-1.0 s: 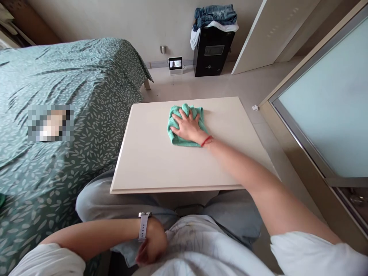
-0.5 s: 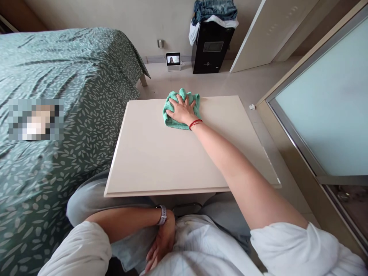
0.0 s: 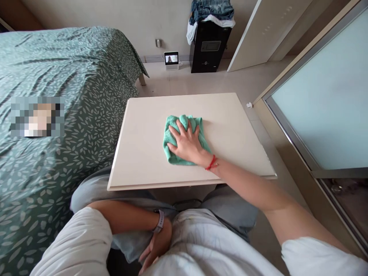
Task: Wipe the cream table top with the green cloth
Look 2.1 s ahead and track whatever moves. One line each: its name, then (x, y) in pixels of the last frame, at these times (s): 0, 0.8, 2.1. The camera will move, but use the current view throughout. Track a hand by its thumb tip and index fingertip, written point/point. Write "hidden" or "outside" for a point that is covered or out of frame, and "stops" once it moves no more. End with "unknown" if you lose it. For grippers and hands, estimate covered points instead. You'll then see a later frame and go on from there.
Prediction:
green cloth: (184, 140) (166, 125) (159, 174)
left hand: (152, 194)/(142, 187) (146, 262)/outside (145, 203)/(133, 197)
right hand: (168, 144)/(168, 127) (151, 129)/(152, 115) (147, 197)/(136, 175)

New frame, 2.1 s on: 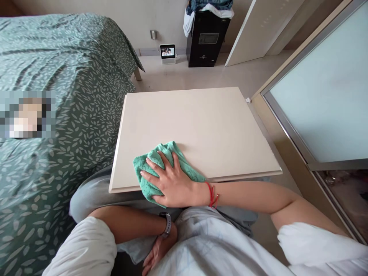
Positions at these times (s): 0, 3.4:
green cloth: (162, 173) (132, 132)
left hand: (147, 203)/(135, 197) (155, 248)/(153, 226)
right hand: (151, 197)/(138, 175) (122, 143)/(113, 138)

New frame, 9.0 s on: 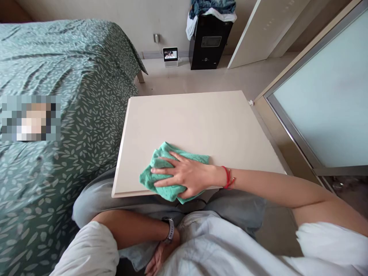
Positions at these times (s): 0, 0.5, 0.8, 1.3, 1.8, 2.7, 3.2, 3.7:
green cloth: (171, 172) (171, 135) (170, 115) (173, 106) (175, 128) (182, 135) (181, 102) (183, 116)
right hand: (174, 193)/(153, 186) (165, 148)/(152, 136) (160, 125)/(153, 113) (160, 112)/(158, 99) (161, 132)/(161, 118) (169, 143)/(164, 126) (166, 108)/(166, 96) (169, 122)/(169, 108)

